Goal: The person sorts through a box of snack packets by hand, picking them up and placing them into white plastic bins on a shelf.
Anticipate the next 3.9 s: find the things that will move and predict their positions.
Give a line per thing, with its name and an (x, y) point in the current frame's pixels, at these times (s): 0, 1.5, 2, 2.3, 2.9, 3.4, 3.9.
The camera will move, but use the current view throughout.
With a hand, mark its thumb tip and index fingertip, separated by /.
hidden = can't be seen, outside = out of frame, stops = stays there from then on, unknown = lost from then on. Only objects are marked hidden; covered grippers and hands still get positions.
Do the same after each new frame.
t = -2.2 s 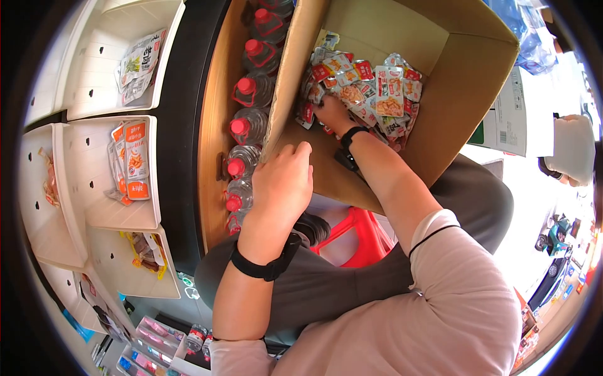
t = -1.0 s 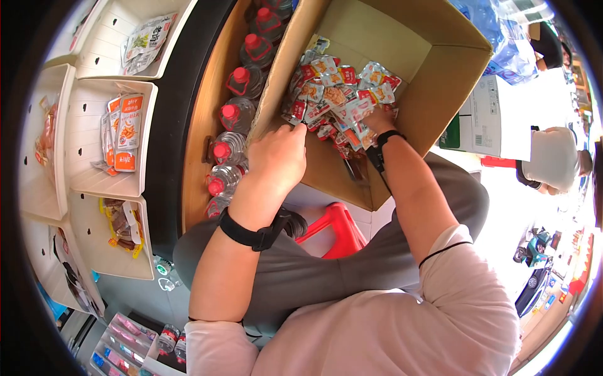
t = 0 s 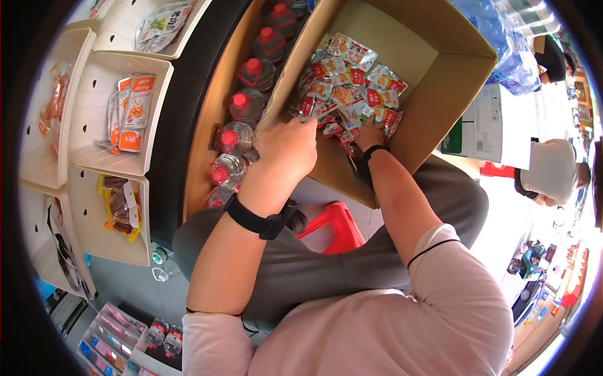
bunch of white and red snack packets: hidden hidden hidden (381, 85) (379, 71) (352, 49) (323, 30)
bunch of red-topped snack packets: (384, 89) (384, 84) (386, 84) (388, 82) (392, 62) (391, 125) (418, 68)
left hand: (310, 141)/(307, 130) (296, 146)/(290, 133) (312, 140)/(306, 130) (309, 142)/(305, 130) (331, 127)/(322, 111) (368, 58)/(359, 43) (320, 42)/(324, 23)
right hand: (357, 132)/(374, 115) (376, 102)/(384, 92) (364, 116)/(378, 89) (371, 109)/(381, 86) (393, 80)/(400, 67) (380, 101)/(378, 67) (415, 68)/(411, 45)

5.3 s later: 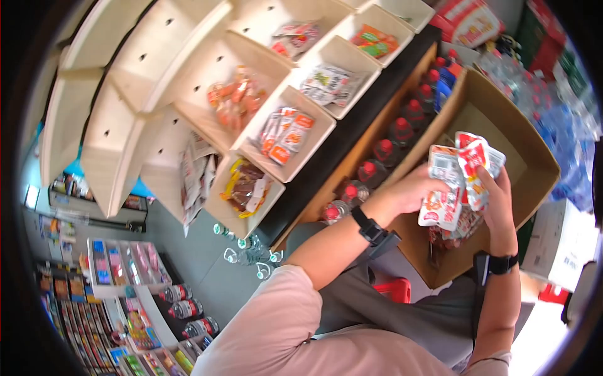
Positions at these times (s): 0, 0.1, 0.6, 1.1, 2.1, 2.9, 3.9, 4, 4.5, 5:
bunch of white and red snack packets: (441, 188) (442, 189) (439, 180) (419, 180) (255, 259) (101, 166) hidden hidden hidden hidden
bunch of red-topped snack packets: (478, 167) (484, 164) (495, 157) (502, 158) (503, 165) (493, 166) (458, 220) (455, 216) (464, 208) (460, 210)
left hand: (449, 189)/(460, 170) (447, 189)/(459, 167) (445, 180)/(452, 160) (424, 177)/(426, 159) (249, 264)/(237, 227) (96, 171)/(95, 159) (425, 232)/(428, 209) (414, 226)/(418, 204) (438, 256)/(466, 238) (450, 234)/(436, 200)
right hand: (482, 168)/(481, 156) (489, 165)/(489, 155) (504, 159)/(503, 152) (513, 159)/(510, 150) (515, 168)/(513, 158) (503, 169)/(503, 159) (480, 218)/(474, 195) (485, 210)/(480, 189) (483, 199)/(478, 180) (486, 203)/(472, 190)

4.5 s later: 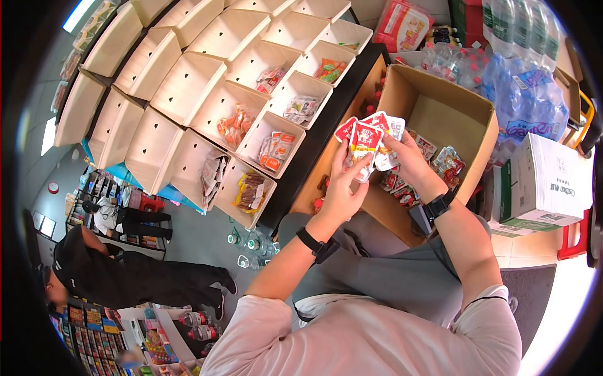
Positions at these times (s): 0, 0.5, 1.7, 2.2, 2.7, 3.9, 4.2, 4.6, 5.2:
bunch of red-topped snack packets: (369, 141) (370, 145) (369, 156) (364, 162) (224, 104) hidden hidden hidden hidden
stack of red and white tofu snack packets: hidden hidden hidden hidden hidden (431, 151) (444, 160) (451, 166) (447, 159)
left hand: (363, 178)/(372, 155) (367, 161)/(350, 143) (369, 175)/(351, 144) (371, 175)/(357, 155) (219, 90)/(213, 82) (361, 157)/(364, 157) (370, 155)/(373, 156) stops
right hand: (386, 133)/(382, 125) (387, 134)/(378, 132) (388, 134)/(379, 135) (369, 155)/(368, 148) (385, 143)/(382, 138) (431, 152)/(438, 150) (447, 164)/(453, 163) (437, 183)/(441, 185) (447, 163)/(451, 170)

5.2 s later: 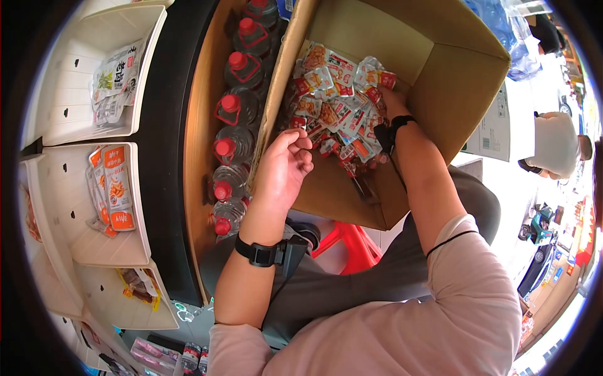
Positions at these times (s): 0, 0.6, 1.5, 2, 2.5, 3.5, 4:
stack of red and white tofu snack packets: (374, 79) (366, 83) (321, 165) (310, 152) (305, 140) (307, 148) (307, 149)
left hand: (295, 134)/(300, 134) (297, 135)/(304, 136) (338, 156)/(329, 136) (321, 137)/(315, 126) (310, 125)/(307, 111) (316, 133)/(313, 124) (317, 133)/(315, 124)
right hand: (377, 86)/(381, 93) (372, 79)/(372, 78) (345, 70)/(343, 73) (366, 91)/(370, 96) (336, 128)/(325, 127) (350, 99)/(355, 92) (355, 108)/(360, 98)

